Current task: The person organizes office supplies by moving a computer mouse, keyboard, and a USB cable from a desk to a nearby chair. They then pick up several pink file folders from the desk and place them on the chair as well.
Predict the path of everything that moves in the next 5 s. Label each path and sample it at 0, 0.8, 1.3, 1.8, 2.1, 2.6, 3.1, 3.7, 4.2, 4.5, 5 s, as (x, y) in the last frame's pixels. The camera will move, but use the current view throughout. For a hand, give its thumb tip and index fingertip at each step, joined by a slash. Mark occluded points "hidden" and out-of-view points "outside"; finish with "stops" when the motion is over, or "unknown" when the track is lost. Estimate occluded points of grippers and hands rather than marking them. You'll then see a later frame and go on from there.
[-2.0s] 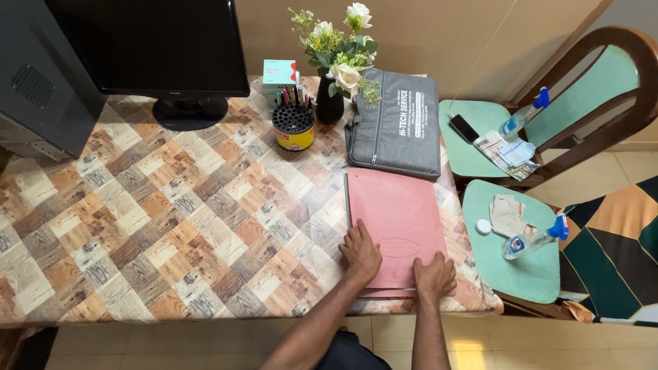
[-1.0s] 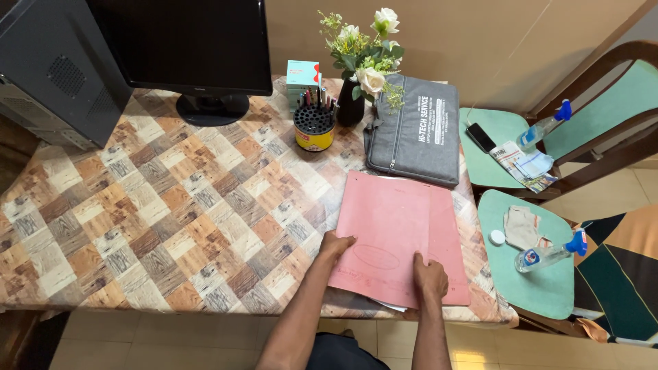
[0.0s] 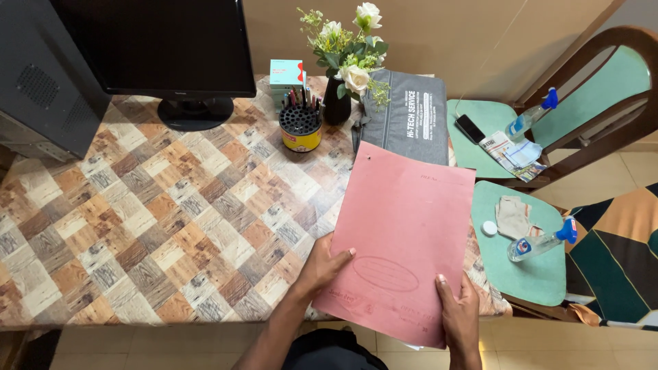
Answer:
pink file folder: (399, 243) (414, 245) (422, 248) (413, 251) (404, 261) (397, 275) (415, 316) outside outside outside outside
left hand: (354, 250)/(354, 235) (368, 253)/(367, 239) (376, 249)/(378, 237) (365, 247)/(369, 235) (355, 253)/(361, 242) (350, 261)/(358, 251) (367, 287)/(378, 278) (398, 349)/(408, 335) outside outside outside
right hand: (440, 276)/(439, 263) (454, 282)/(454, 271) (459, 291)/(463, 277) (444, 304)/(448, 293) (431, 316)/(438, 305) (417, 335)/(426, 325) outside outside outside outside outside

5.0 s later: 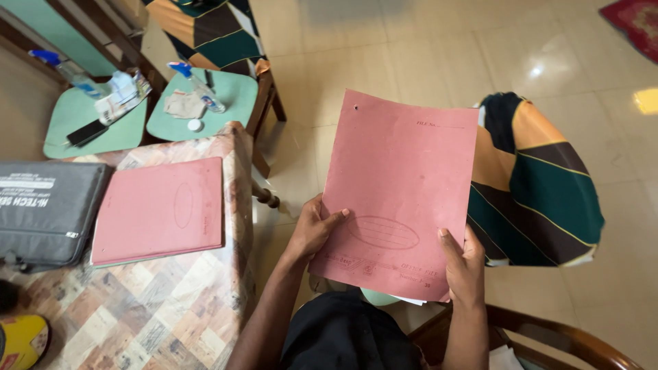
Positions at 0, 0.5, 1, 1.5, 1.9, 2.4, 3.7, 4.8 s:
pink file folder: (396, 195) (445, 220) (485, 251) (504, 303) (513, 357) outside outside outside
left hand: (348, 211)/(346, 200) (401, 225)/(400, 212) (443, 241)/(445, 228) (471, 273)/(477, 264) (494, 319)/(503, 312) outside outside outside
right hand: (442, 232)/(441, 217) (493, 269)/(490, 257) (527, 315)/(527, 302) outside/(533, 367) outside outside outside outside

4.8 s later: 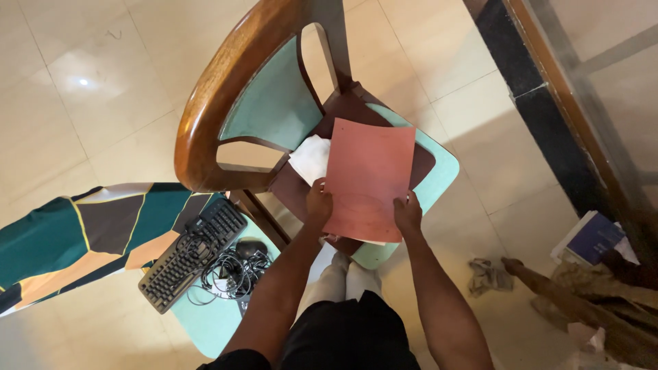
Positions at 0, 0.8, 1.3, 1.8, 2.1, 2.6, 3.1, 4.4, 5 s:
left hand: (327, 192)/(325, 178) (329, 204)/(331, 182) (293, 231)/(290, 218) (217, 282)/(207, 270) (177, 335)/(160, 324) outside outside outside outside
right hand: (396, 199)/(402, 192) (364, 194)/(370, 177) (312, 212)/(316, 199) (228, 258)/(225, 241) (170, 309)/(163, 293) outside outside outside outside

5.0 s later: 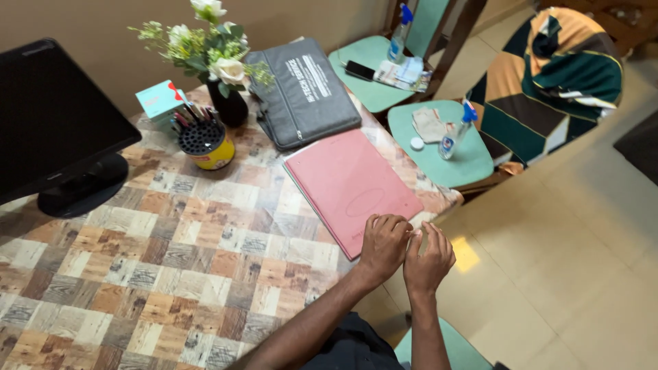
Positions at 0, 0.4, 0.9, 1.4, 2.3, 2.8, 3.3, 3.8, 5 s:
pink file folder: (352, 192) (352, 192) (352, 192) (352, 192) (352, 192) (352, 192) (359, 185) (340, 199) (335, 193)
left hand: (409, 234)/(409, 229) (383, 212)/(383, 208) (372, 198)/(372, 197) (361, 209)/(353, 202) (362, 212)/(342, 206) (358, 208)/(333, 201) (339, 207)/(320, 207) (313, 226)/(306, 222) (303, 209)/(294, 203)
right hand: (417, 233)/(423, 223) (392, 211)/(396, 201) (379, 197)/(381, 187) (364, 205)/(370, 191) (388, 203)/(404, 183) (382, 206)/(398, 187) (378, 206)/(395, 183) (372, 200)/(389, 180) (367, 190)/(367, 174)

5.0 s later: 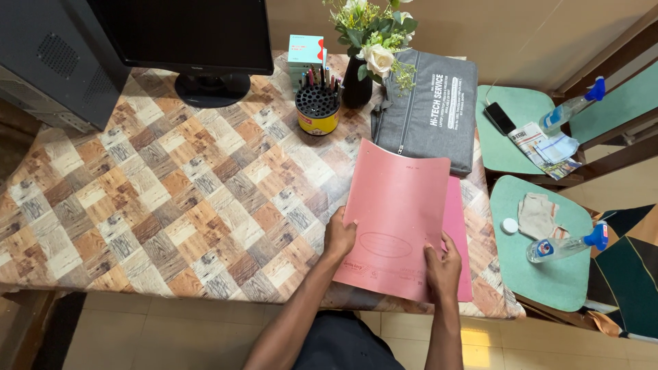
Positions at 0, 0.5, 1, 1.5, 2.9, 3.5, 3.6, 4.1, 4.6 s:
pink file folder: (395, 223) (414, 216) (433, 226) (455, 241) (469, 337) outside outside outside outside
left hand: (357, 221)/(352, 209) (371, 215)/(368, 201) (387, 220)/(384, 205) (410, 224)/(411, 208) (434, 289)/(444, 279) (458, 359)/(474, 349) outside/(478, 364) outside outside
right hand: (428, 246)/(438, 231) (449, 248)/(458, 230) (466, 262)/(477, 245) (481, 288)/(499, 273) outside outside outside outside outside

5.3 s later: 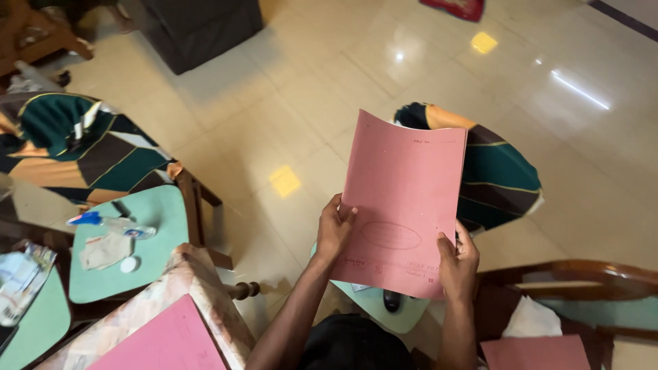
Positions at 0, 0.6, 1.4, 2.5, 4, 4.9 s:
pink file folder: (400, 206) (475, 237) (579, 308) outside outside outside
left hand: (355, 208)/(355, 194) (430, 228)/(431, 216) (525, 278)/(528, 265) outside (538, 368)/(549, 361) outside
right hand: (440, 236)/(448, 217) (511, 279)/(524, 261) outside/(631, 355) outside outside outside

